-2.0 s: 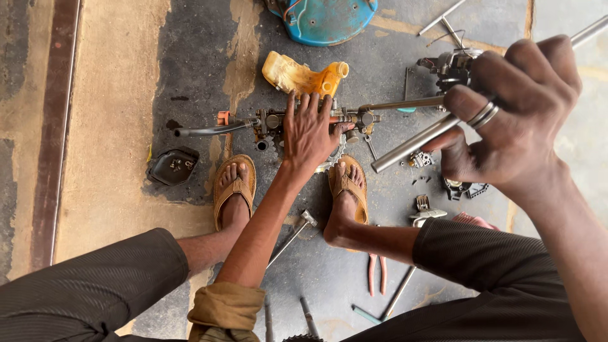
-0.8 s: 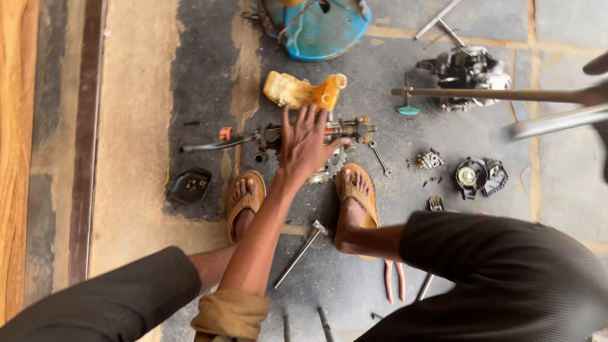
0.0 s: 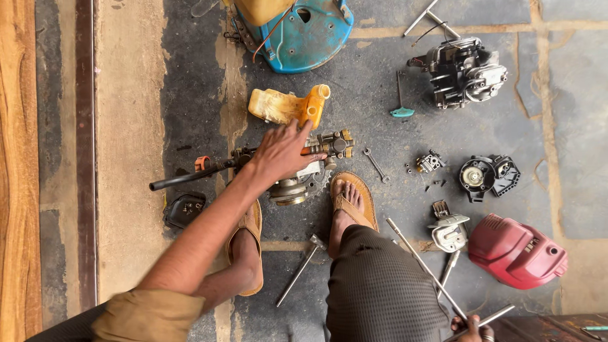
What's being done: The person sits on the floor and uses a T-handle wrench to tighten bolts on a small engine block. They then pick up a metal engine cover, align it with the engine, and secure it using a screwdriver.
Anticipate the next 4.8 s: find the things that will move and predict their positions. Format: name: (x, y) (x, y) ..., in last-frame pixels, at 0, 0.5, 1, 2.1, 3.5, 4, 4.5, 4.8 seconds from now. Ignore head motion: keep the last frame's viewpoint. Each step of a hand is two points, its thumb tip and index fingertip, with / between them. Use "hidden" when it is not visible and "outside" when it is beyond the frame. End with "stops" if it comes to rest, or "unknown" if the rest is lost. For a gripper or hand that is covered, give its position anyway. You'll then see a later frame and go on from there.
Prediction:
steel T-handle socket wrench: (432, 276) (401, 263) (407, 242) stops
metal pump assembly with black hose: (283, 163) (278, 140) (213, 82) (193, 107) (200, 105) stops
steel chain sprocket: (309, 187) (309, 187) (309, 187) (303, 126) outside outside hidden hidden
left hand: (322, 158)/(308, 120) (304, 137)/(304, 118) (214, 62)/(205, 74) (214, 112)/(217, 100) unknown
right hand: (481, 300)/(481, 307) (415, 284)/(419, 288) (384, 259)/(387, 258) (339, 133)/(329, 144) outside outside outside (431, 218)/(425, 215)

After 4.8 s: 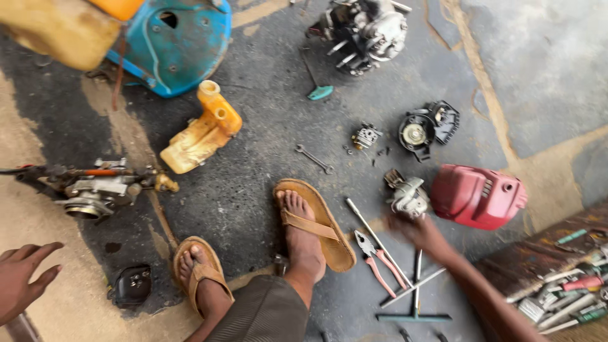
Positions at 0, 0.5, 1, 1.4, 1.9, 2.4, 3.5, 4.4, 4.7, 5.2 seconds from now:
small engine block: (363, 34) (361, 27) (365, 38) (360, 69) (271, 179) (214, 210) (216, 219) (212, 229) (231, 216) (242, 188)
left hand: (61, 264)/(60, 240) (62, 292)/(60, 270) (43, 313)/(47, 290) (52, 313)/(56, 294) (107, 291)/(107, 263) (223, 254)/(196, 197) (178, 228)/(211, 200) (189, 224)/(216, 226) (213, 203)/(234, 210) (217, 155)/(230, 130)
right hand: (397, 224)/(392, 220) (351, 60)/(343, 48) (369, 74)/(364, 55) (381, 104)/(371, 93) (309, 208)/(291, 189) (262, 232)/(250, 236) (272, 226)/(267, 208) (261, 240)/(242, 204) (277, 240)/(270, 199) (283, 224)/(277, 198)

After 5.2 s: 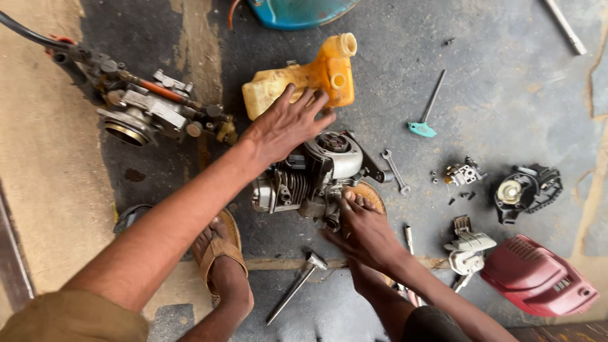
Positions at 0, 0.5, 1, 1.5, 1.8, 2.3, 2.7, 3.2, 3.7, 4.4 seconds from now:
small engine block: (312, 176) (309, 175) (329, 153) (327, 144) (332, 143) (336, 142) (330, 141) stops
silver oval muffler: (465, 261) (465, 261) (465, 261) (465, 261) (465, 261) (472, 253) (472, 270) (398, 251) (382, 244) (381, 243)
left hand: (297, 126)/(330, 107) (268, 184)/(238, 180) (291, 142)/(279, 113) (306, 115)/(300, 94) (308, 115)/(301, 92) (313, 114)/(306, 89) (309, 116)/(304, 90) (385, 221)/(398, 209) (390, 229)/(396, 225) (389, 232)/(394, 224)
right hand: (339, 231)/(341, 198) (354, 186)/(351, 141) (365, 193)/(386, 152) (362, 196)/(387, 159) (396, 228)/(414, 202) (451, 252)/(495, 244) (462, 270)/(482, 257) (427, 269)/(438, 223) (478, 266)/(477, 270) (463, 250)/(471, 249)

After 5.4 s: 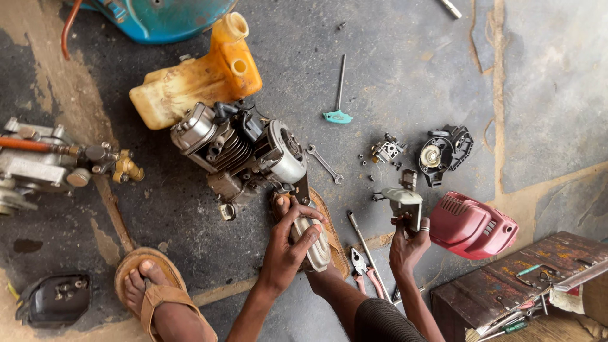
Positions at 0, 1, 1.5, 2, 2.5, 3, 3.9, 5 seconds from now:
silver oval muffler: (312, 243) (199, 299) (170, 257) (178, 205) (179, 200) (180, 200) (172, 205) (127, 235)
grey metal heat shield cover: (403, 204) (201, 318) (129, 211) (158, 184) (172, 179) (183, 176) (201, 174) (214, 165)
left hand: (318, 229)/(321, 221) (273, 297)/(264, 241) (195, 203)/(204, 200) (211, 188)/(212, 188) (213, 178)/(204, 176) (216, 182)/(213, 180) (210, 180)/(212, 180) (166, 218)/(176, 187)
right hand: (403, 217)/(409, 217) (331, 243)/(310, 221) (251, 205)/(244, 169) (237, 195)/(240, 161) (244, 194)/(245, 159) (250, 192)/(246, 152) (258, 199)/(257, 159) (363, 210)/(364, 198)

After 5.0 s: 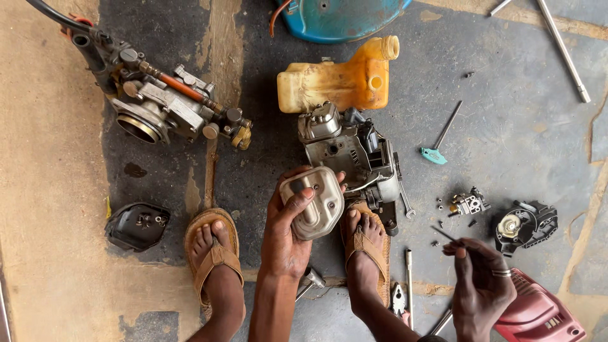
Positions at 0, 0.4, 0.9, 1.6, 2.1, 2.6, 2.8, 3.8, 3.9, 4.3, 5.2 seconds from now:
silver oval muffler: (313, 201) (321, 191) (358, 210) (365, 232) (359, 240) (369, 245) (362, 248) (346, 211) (357, 214) (380, 222) (383, 222)
long dark bolt: (445, 234) (433, 244) (390, 233) (383, 250) hidden hidden hidden hidden hidden hidden hidden
long dark bolt: hidden hidden hidden hidden hidden hidden hidden (462, 233) (459, 231) (377, 238) hidden
left hand: (308, 194)/(313, 170) (306, 192)/(306, 171) (368, 231)/(354, 183) (374, 255)/(373, 210) (367, 263)/(373, 229) (379, 276)/(381, 246) (385, 278)/(383, 238) (318, 205)/(320, 186) (327, 207)/(339, 188) (357, 215)/(375, 200) (380, 236)/(387, 203)
right hand: (462, 252)/(466, 242) (445, 258)/(447, 243) (407, 258)/(413, 246) (399, 266)/(399, 252) (390, 263)/(396, 249) (391, 256)/(410, 241) (383, 267)/(395, 244) (469, 230)/(479, 218) (468, 238)/(472, 226) (391, 259)/(396, 241) (382, 255)/(397, 235)

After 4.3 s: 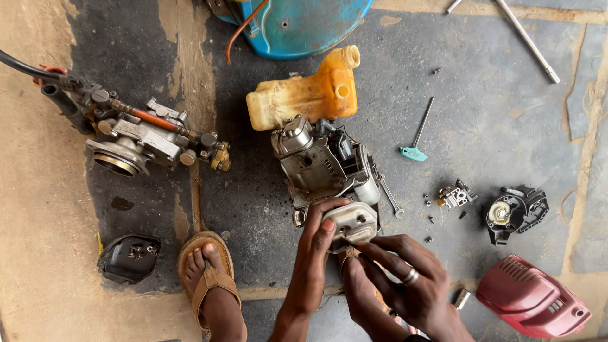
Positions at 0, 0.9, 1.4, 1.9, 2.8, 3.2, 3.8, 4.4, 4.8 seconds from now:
silver oval muffler: (350, 225) (353, 225) (338, 248) (319, 230) (314, 174) (311, 171) (315, 167) (319, 172) (318, 171)
left hand: (324, 221)/(345, 204) (346, 240)/(355, 206) (334, 263)/(334, 234) (308, 240)/(303, 212) (307, 183)/(295, 159) (309, 184)/(298, 158) (308, 181)/(302, 158) stops
right hand: (367, 260)/(367, 242) (359, 258)/(369, 236) (354, 266)/(361, 232) (333, 247)/(336, 216) (316, 177)/(317, 152) (323, 176)/(326, 155) (327, 177)/(335, 158) (329, 181)/(335, 160) (331, 175)/(332, 156)

